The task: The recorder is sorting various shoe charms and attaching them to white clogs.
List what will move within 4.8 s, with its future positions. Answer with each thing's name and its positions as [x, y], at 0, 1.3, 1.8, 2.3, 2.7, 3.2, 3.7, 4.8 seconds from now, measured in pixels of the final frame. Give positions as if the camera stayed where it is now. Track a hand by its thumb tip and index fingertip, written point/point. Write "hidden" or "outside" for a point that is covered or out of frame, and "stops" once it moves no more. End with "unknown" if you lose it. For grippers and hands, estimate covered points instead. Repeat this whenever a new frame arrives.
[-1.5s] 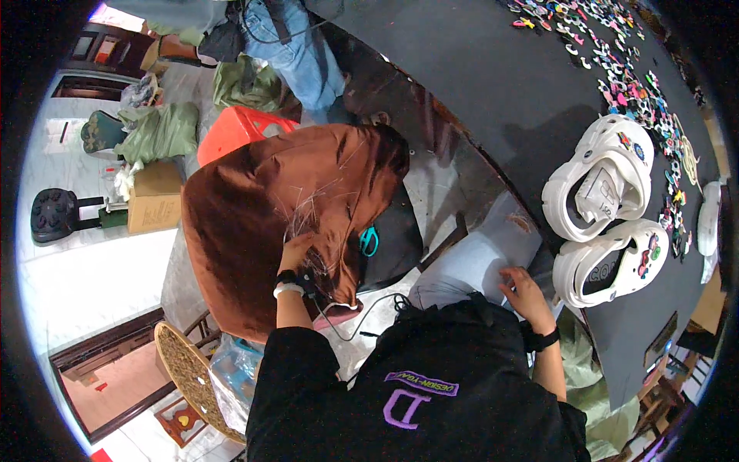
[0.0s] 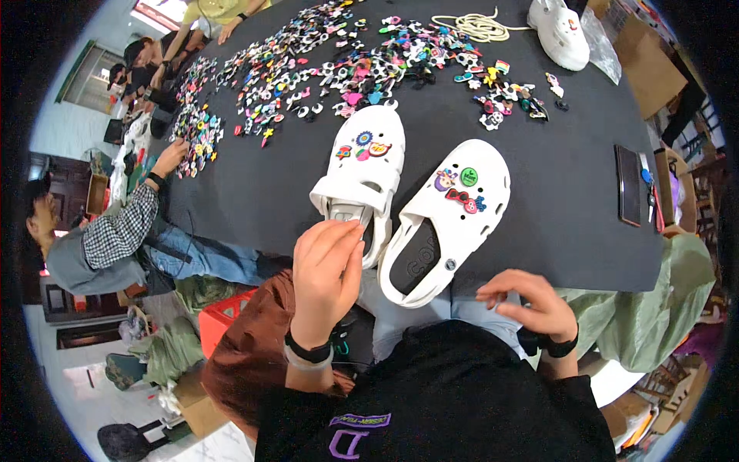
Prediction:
white clog with green round charm: [446, 222] [445, 217] [362, 234] [332, 225] [331, 223] [331, 223] [334, 226] [336, 232]
white clog with blue flower charm: [363, 176] [382, 162] [363, 163] [343, 155] stops
left hand: [361, 249]/[362, 231] [397, 228]/[388, 205] [313, 210]/[325, 193] [296, 198]/[303, 174] [265, 205]/[267, 193] [317, 196]/[311, 210] [325, 192]/[316, 216] [321, 204]/[314, 228]
right hand: [497, 309]/[484, 292] [507, 235]/[505, 227] [508, 236]/[506, 229] [510, 230]/[508, 224] [511, 230]/[507, 223] [402, 266]/[395, 217] [386, 269]/[387, 206] [389, 269]/[397, 216]

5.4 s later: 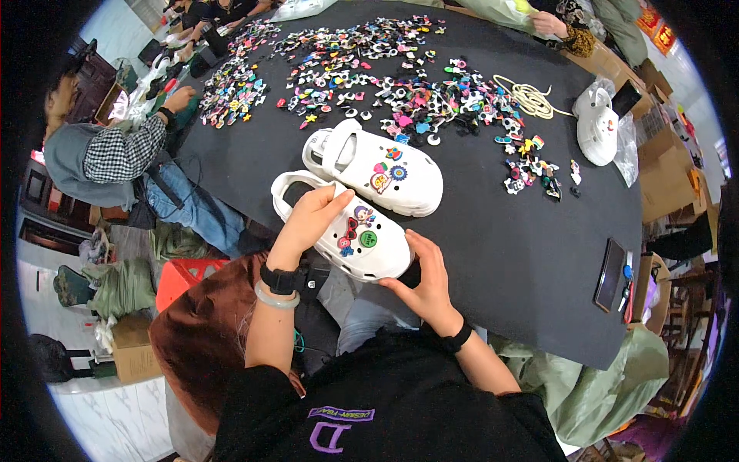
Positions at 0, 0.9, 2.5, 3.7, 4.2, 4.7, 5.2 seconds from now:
left hand: [350, 192]/[344, 210] [348, 193]/[334, 210] [346, 197]/[350, 205] [347, 200]/[345, 208] [325, 186]/[321, 204] [330, 180]/[333, 195] [336, 192]/[340, 203]
right hand: [383, 281]/[409, 236] [383, 280]/[409, 237] [393, 280]/[409, 238] [471, 115]/[468, 100] [608, 182]/[589, 155] unknown

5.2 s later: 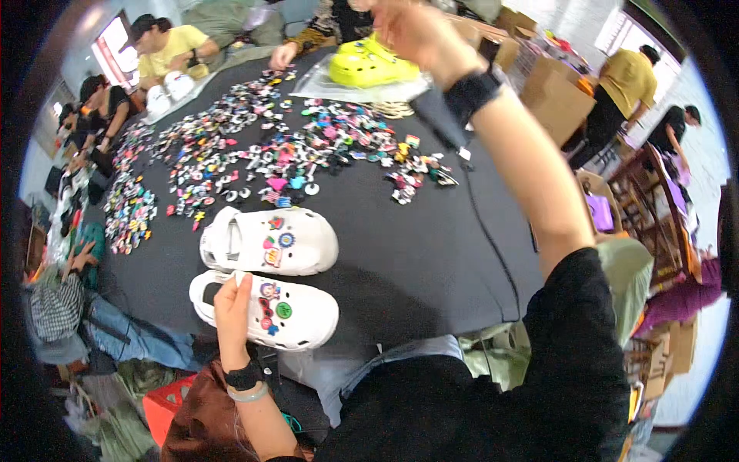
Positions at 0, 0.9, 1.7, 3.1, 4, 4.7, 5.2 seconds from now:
right hand: [396, 9]/[393, 10] [356, 154]/[351, 129] [361, 144]/[357, 128] [370, 147]/[365, 138] [346, 159]/[343, 146] [340, 165]/[336, 159] [330, 125]/[321, 130]

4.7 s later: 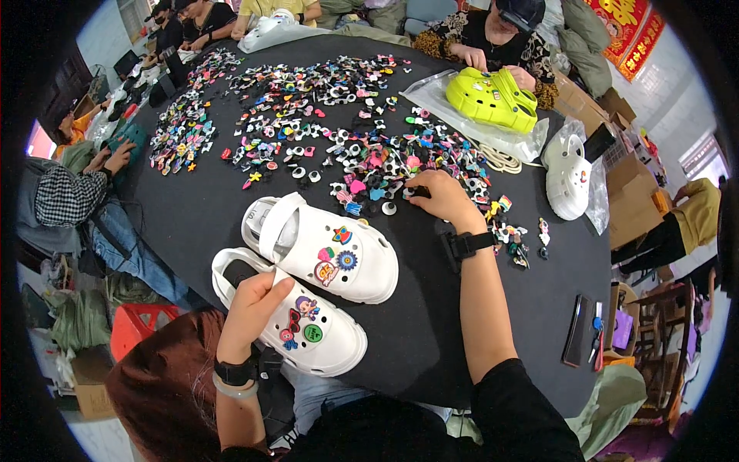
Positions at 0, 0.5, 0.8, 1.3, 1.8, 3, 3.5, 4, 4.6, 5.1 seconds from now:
pinkish-red shoe charm: hidden [416, 161] [422, 159] [433, 172] [280, 313] [281, 332] [278, 329] [290, 322] [294, 320] [285, 330]
left hand: [289, 282]/[290, 295] [288, 282]/[292, 292] [287, 284]/[291, 291] [299, 274]/[286, 296] [286, 304]/[296, 291] [296, 286]/[275, 304] [297, 283]/[284, 297] [284, 318]/[297, 295] [290, 334]/[295, 298] [285, 336]/[294, 303]
right hand: [411, 195]/[409, 187] [426, 156]/[412, 156] [433, 158]/[417, 154] [448, 172]/[417, 156] [288, 318]/[275, 309] [295, 334]/[280, 326] [292, 335]/[284, 326] [296, 327]/[291, 318] [321, 344]/[301, 312] [313, 431]/[292, 419]

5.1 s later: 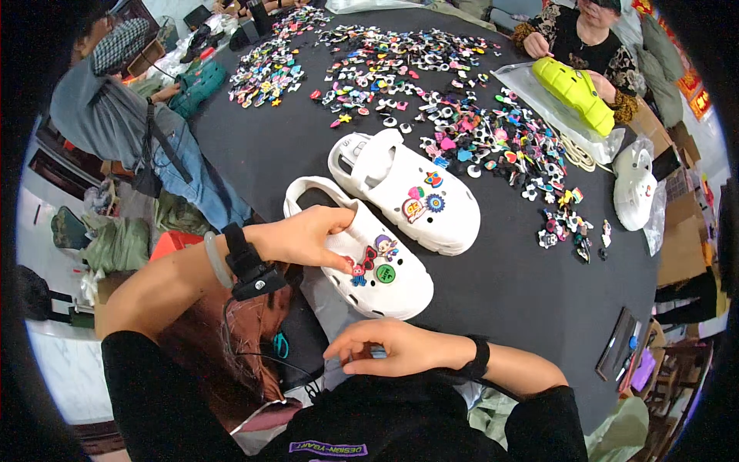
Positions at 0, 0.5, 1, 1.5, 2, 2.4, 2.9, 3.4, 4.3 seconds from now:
left hand: [348, 268]/[364, 238] [343, 271]/[362, 245] [339, 277]/[360, 256] [339, 275]/[354, 251] [341, 275]/[345, 253] [337, 270]/[353, 247] [326, 278]/[351, 258] [329, 276]/[350, 258] [333, 269]/[331, 253]
right hand: [351, 372]/[332, 355] [374, 310]/[367, 298] [370, 313]/[354, 292] stops

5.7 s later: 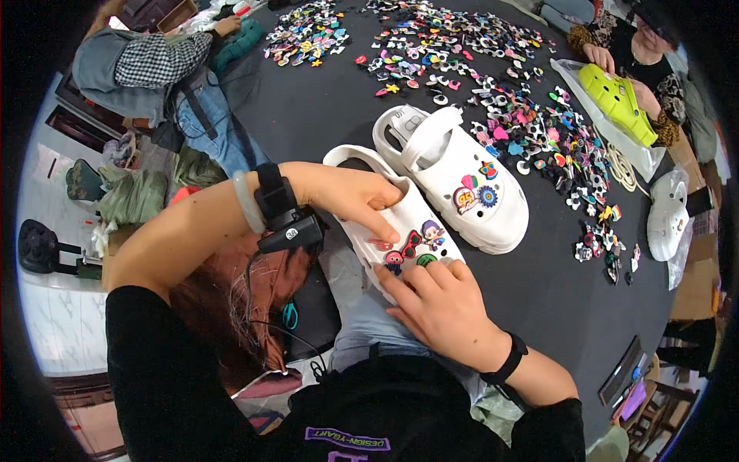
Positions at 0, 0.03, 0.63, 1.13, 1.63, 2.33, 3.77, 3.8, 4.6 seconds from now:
white clog with green round charm: [397, 228] [397, 228] [401, 235] [403, 240] [401, 247] [399, 224] stops
pinkish-red shoe charm: [381, 244] [381, 244] [381, 240] [375, 243] [361, 247] [375, 224] hidden hidden hidden
left hand: [389, 247]/[401, 236] [388, 245]/[396, 234] [388, 241]/[405, 228] [415, 193]/[397, 222] [407, 208]/[402, 218] [377, 114]/[376, 121] [469, 132]/[441, 168] [468, 131]/[442, 168] [462, 124]/[444, 163]
right hand: [397, 312]/[384, 271] [396, 311]/[385, 271] [472, 338]/[449, 307] [578, 336]/[571, 295] [616, 323]/[597, 279] [683, 258]/[673, 212] [496, 112]/[489, 108] [494, 114]/[485, 110] [516, 85]/[504, 82]

